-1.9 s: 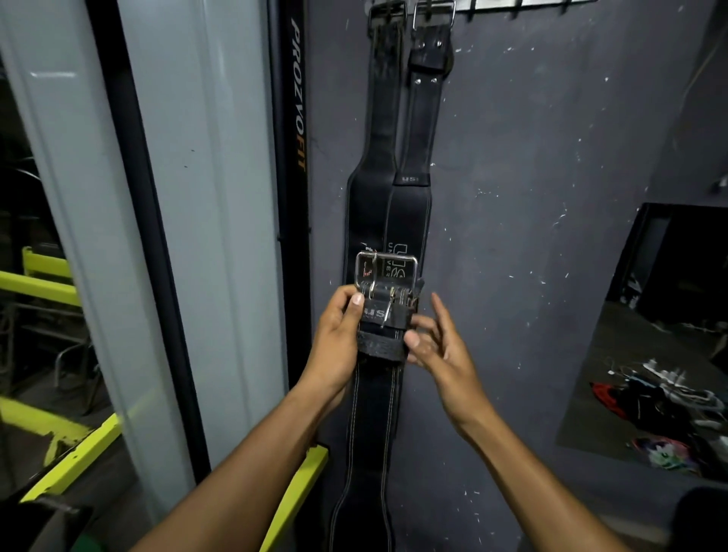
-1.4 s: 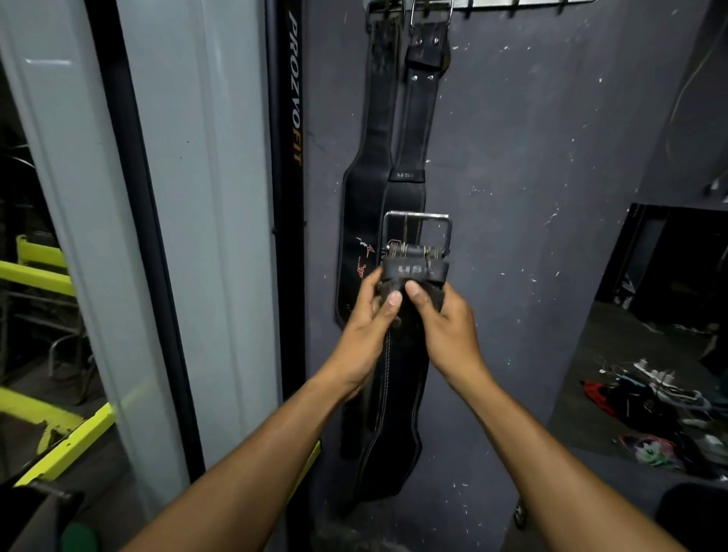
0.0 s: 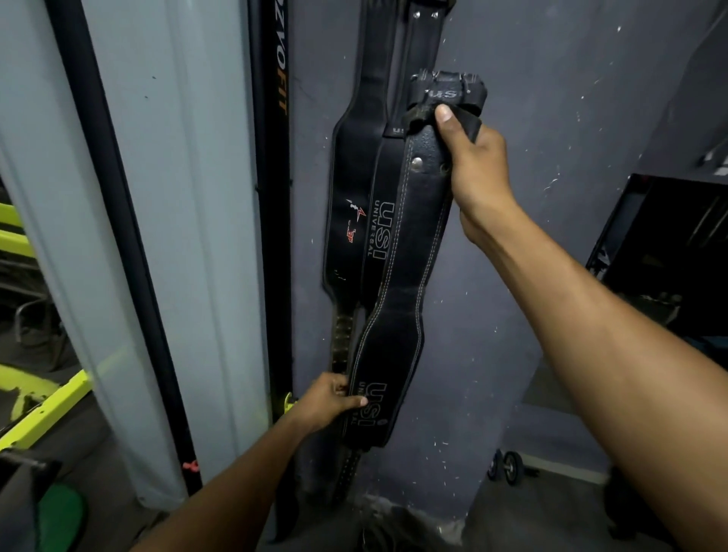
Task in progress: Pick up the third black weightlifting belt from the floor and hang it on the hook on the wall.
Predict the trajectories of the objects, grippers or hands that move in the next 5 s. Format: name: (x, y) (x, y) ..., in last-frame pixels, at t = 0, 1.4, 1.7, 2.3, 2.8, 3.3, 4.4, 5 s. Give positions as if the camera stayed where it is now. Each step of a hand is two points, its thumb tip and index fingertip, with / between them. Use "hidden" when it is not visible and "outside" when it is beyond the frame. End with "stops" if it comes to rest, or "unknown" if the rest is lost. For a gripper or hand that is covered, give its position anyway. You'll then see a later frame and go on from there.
black leather weightlifting belt: (396, 313) (439, 348) (459, 327) (438, 343) (391, 347) (381, 336) (430, 262) (470, 146)
left hand: (364, 406)/(368, 396) (455, 199)/(468, 204) (470, 172)/(481, 178) (441, 211)/(452, 216) (400, 239)/(413, 241) (400, 245)/(411, 243) (443, 117)/(430, 100) (468, 2)/(469, 21)
right hand: (441, 114)/(426, 127) (447, 290)/(435, 285) (442, 384)/(441, 372) (454, 285)/(442, 292) (419, 218)/(414, 227) (419, 213)/(416, 214) (468, 121)/(489, 95) outside/(491, 41)

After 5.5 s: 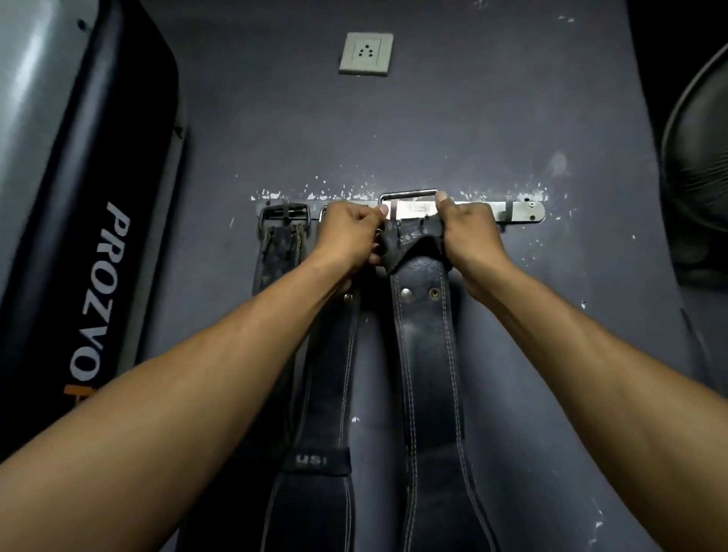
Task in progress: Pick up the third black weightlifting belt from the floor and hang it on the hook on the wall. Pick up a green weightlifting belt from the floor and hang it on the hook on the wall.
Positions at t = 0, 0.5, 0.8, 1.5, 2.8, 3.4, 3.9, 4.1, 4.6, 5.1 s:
black leather weightlifting belt: (432, 398) (417, 398) (396, 407) (390, 546) outside hidden hidden hidden hidden hidden
left hand: (383, 211)/(380, 236) (372, 223)/(374, 239) (386, 244)/(383, 255) (403, 418)/(415, 428) outside unknown
right hand: (436, 192)/(445, 227) (429, 210)/(426, 233) (428, 232)/(410, 256) (416, 394)/(429, 416) outside unknown

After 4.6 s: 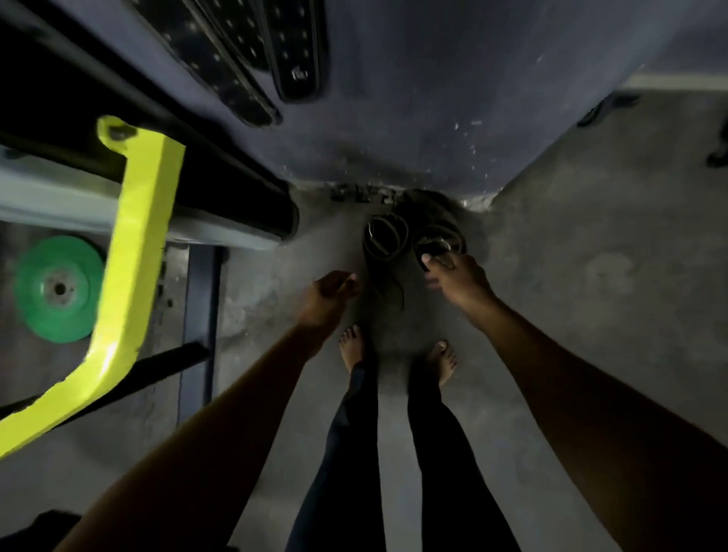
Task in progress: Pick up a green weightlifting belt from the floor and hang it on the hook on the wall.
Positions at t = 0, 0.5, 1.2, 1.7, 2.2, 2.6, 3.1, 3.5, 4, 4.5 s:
olive green weightlifting belt: (386, 237) (386, 237) (379, 265) (352, 284) outside hidden hidden hidden hidden hidden
left hand: (356, 276)/(363, 283) (357, 255)/(362, 253) (356, 268)/(359, 269) (319, 247)/(342, 256) unknown
right hand: (426, 256)/(428, 269) (382, 250)/(386, 255) (386, 272)/(388, 265) (359, 282)/(363, 260) unknown

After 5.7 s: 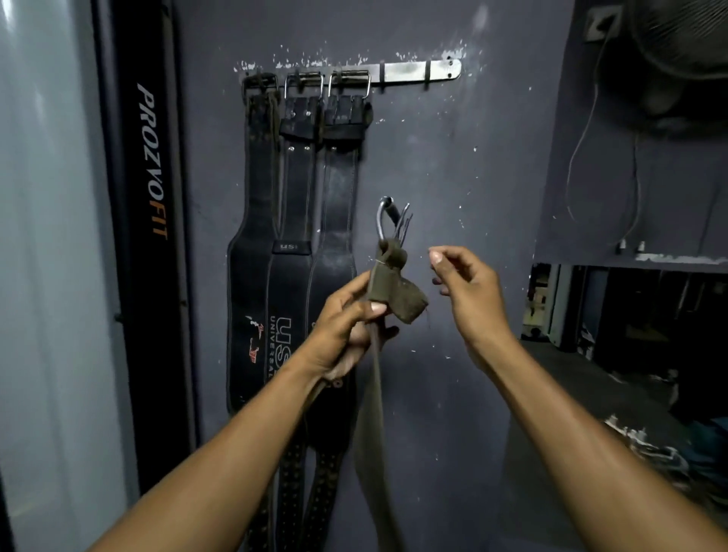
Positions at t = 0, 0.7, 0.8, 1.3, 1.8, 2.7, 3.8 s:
olive green weightlifting belt: (373, 410) (377, 378) (364, 384) (365, 377) (362, 394) (337, 392) (368, 463)
left hand: (389, 306)/(395, 274) (359, 285)/(375, 283) (352, 279)/(365, 274) (354, 420)/(357, 422) (358, 326)/(363, 321) (350, 380)/(351, 366) (361, 251)/(368, 246)
right hand: (431, 255)/(424, 255) (395, 258)/(392, 272) (381, 269)/(381, 267) (370, 236)/(373, 237) (371, 238)/(369, 238) (354, 241)/(350, 244) outside

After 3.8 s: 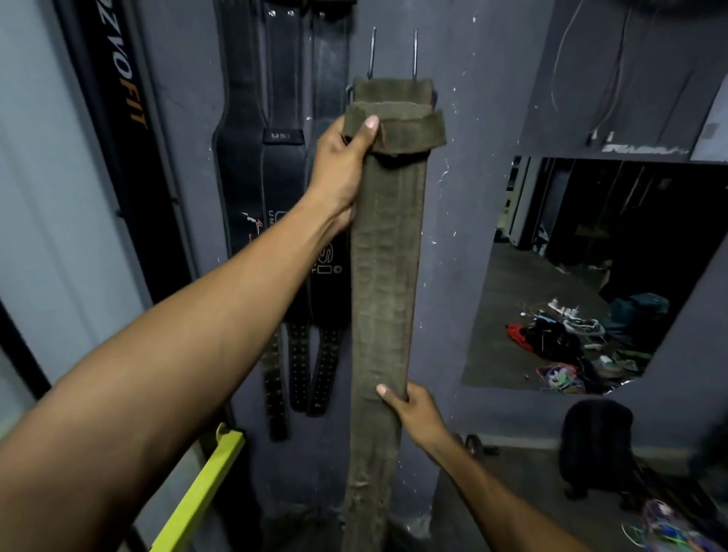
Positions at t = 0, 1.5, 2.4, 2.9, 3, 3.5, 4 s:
olive green weightlifting belt: (383, 313) (406, 340) (388, 216) (377, 130) (378, 115) (396, 102) (391, 104)
left hand: (375, 128)/(379, 125) (412, 186)/(421, 180) (369, 39)/(375, 75) outside outside outside outside
right hand: (376, 389)/(373, 388) (453, 166)/(428, 178) (410, 44)/(416, 82) outside outside outside outside

